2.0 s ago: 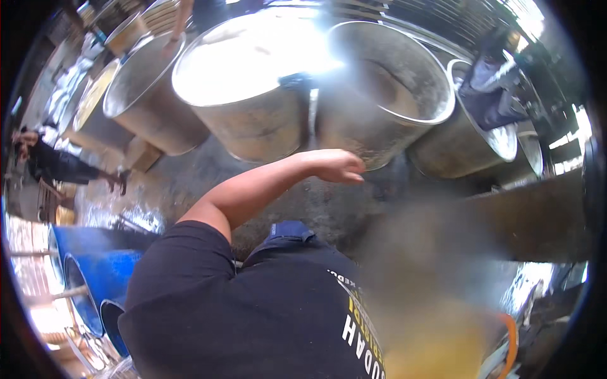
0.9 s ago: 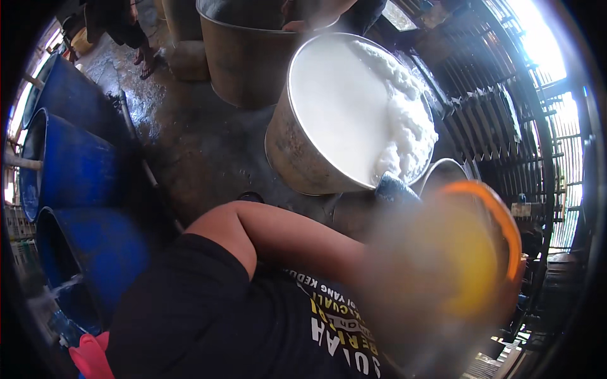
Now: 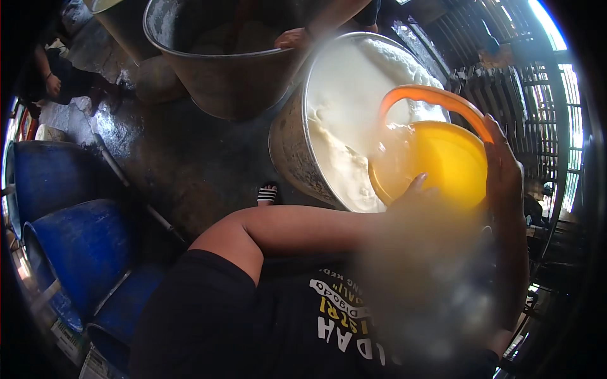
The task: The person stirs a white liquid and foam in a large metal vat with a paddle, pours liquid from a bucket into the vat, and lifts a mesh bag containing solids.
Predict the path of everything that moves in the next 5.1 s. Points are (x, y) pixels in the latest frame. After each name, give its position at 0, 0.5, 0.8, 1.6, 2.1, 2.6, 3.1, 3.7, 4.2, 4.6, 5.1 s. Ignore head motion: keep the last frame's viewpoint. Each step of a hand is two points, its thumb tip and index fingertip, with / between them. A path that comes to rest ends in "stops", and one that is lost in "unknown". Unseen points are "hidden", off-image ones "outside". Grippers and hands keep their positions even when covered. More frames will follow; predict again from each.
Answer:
yellow bucket with orange handle: (432, 171) (438, 180) (465, 189) (485, 259) (474, 217) (473, 163) (474, 165) stops
flat dark blue paddle: (418, 218) (418, 218) (418, 218) (418, 218) (418, 218) (418, 218) (418, 218) (418, 218) (389, 183) (324, 154) (361, 153)
left hand: (452, 234)/(444, 221) (450, 242)/(445, 226) (465, 252)/(463, 237) (453, 300)/(460, 298) (470, 248)/(474, 237) (477, 183)/(482, 176) (480, 186)/(495, 183) (310, 212)/(318, 192) (223, 182)/(218, 176) (214, 156)/(210, 151) (209, 164)/(201, 157)
right hand: (491, 146)/(489, 120) (462, 138)/(454, 111) (477, 151)/(466, 121) (534, 268)/(545, 252) (404, 334)/(407, 331) (298, 308)/(295, 306) (350, 280)/(345, 276) (410, 227)/(403, 221) (397, 219)/(398, 220) (333, 165)/(336, 167) (376, 165)/(379, 171)

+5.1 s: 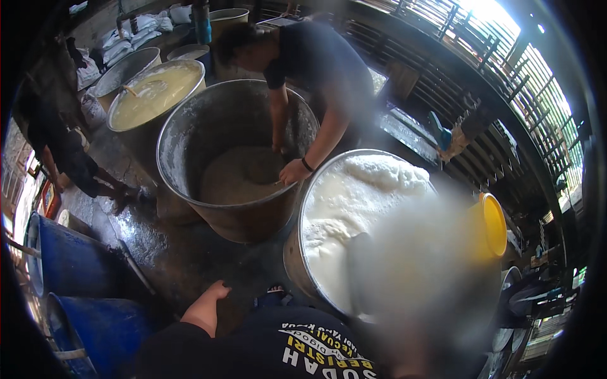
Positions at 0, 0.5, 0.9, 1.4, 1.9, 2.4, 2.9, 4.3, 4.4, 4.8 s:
flat dark blue paddle: (360, 270) (331, 282) (340, 258) (376, 266) hidden hidden hidden (335, 287) (332, 286) (323, 255)
left hand: (231, 289)/(224, 282) (239, 279)/(233, 274) (223, 301)/(219, 300) (236, 274)/(233, 270) (222, 297)/(220, 297) (239, 283)/(234, 281) (232, 294)/(227, 291) (234, 296)/(230, 292) (231, 298)/(227, 294) (224, 294)/(221, 292)
right hand: (375, 278)/(379, 280) (337, 284)/(344, 283) (344, 266)/(352, 270) (388, 288)/(398, 292) (328, 272)/(335, 273) (373, 277)/(379, 278) (352, 297)/(363, 297) (353, 302)/(361, 301) (347, 298)/(355, 297) (333, 269)/(339, 270)

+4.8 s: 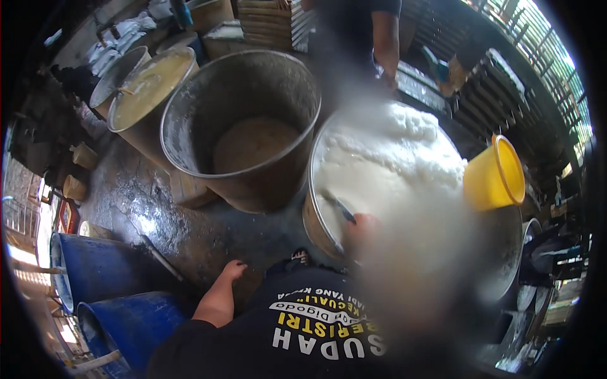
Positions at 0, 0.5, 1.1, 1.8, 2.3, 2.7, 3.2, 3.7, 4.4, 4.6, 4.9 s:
flat dark blue paddle: (341, 210) (385, 212) (343, 229) (364, 220) (405, 213) (348, 233) (356, 216) (402, 224) (343, 221) (347, 211) (369, 225)
left hand: (248, 264)/(244, 263) (267, 246)/(263, 243) (261, 262)/(257, 258) (256, 257)/(254, 256) (269, 243)/(266, 240) (260, 261)/(257, 259) (256, 263)/(254, 260) (264, 246)/(262, 242) (259, 255)/(256, 252) (254, 260)/(252, 258) (258, 261)/(255, 259)
right hand: (352, 224)/(359, 224) (396, 237)/(402, 242) (354, 239)/(359, 238) (368, 225)/(374, 229) (406, 237)/(411, 241) (362, 244)/(367, 243) (362, 225)/(368, 226) (406, 233)/(410, 238) (354, 235)/(358, 233) (356, 226)/(361, 226) (373, 232)/(379, 233)

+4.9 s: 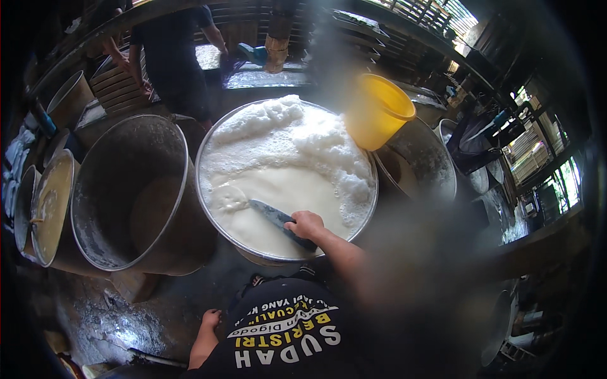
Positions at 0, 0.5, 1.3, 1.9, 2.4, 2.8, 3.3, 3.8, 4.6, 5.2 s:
flat dark blue paddle: (281, 223) (302, 196) (268, 225) (258, 231) (248, 236) (259, 220) (298, 211) (280, 240) (269, 219) (283, 220)
left hand: (222, 311)/(219, 310) (221, 287)/(219, 287) (221, 309)/(219, 309) (224, 291)/(220, 291) (223, 304)/(221, 305) (221, 315)/(220, 315) (216, 294)/(214, 291) (224, 300)/(222, 298) (224, 322)/(221, 322) (224, 302)/(220, 301)
right hand: (288, 226)/(295, 223) (314, 208)/(319, 206) (280, 231)/(284, 227) (310, 212)/(322, 210) (269, 236)/(274, 231) (268, 223)/(274, 220) (307, 212)/(314, 212) (299, 243)/(304, 236) (275, 221)/(285, 220) (307, 224)/(323, 220)

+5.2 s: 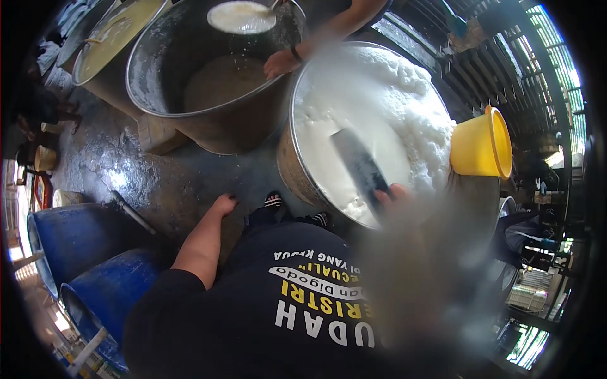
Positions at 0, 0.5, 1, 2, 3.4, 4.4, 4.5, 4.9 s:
flat dark blue paddle: (362, 172) (321, 149) (354, 157) (382, 291) hidden (376, 217) (353, 201) (348, 173)
left hand: (238, 201)/(234, 197) (222, 208)/(222, 208) (220, 193)/(220, 195) (305, 208)/(301, 206) unknown
right hand: (380, 192)/(394, 200) (330, 163)/(333, 163) (358, 169)/(363, 172) (368, 306)/(368, 306) (347, 335)/(340, 336) (398, 239)/(405, 237) (380, 219)/(386, 216) (343, 172)/(350, 169)

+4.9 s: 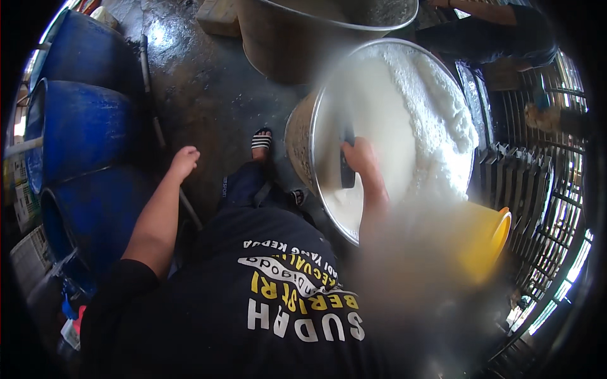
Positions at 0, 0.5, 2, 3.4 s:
flat dark blue paddle: (347, 152) (375, 193) (388, 197) (386, 197)
left hand: (199, 153)/(198, 149) (213, 214)/(213, 213) (216, 183)/(215, 174) (224, 174)/(222, 164)
right hand: (344, 147)/(352, 150) (379, 200)/(383, 203) (385, 208)/(385, 211) (382, 210)/(382, 211)

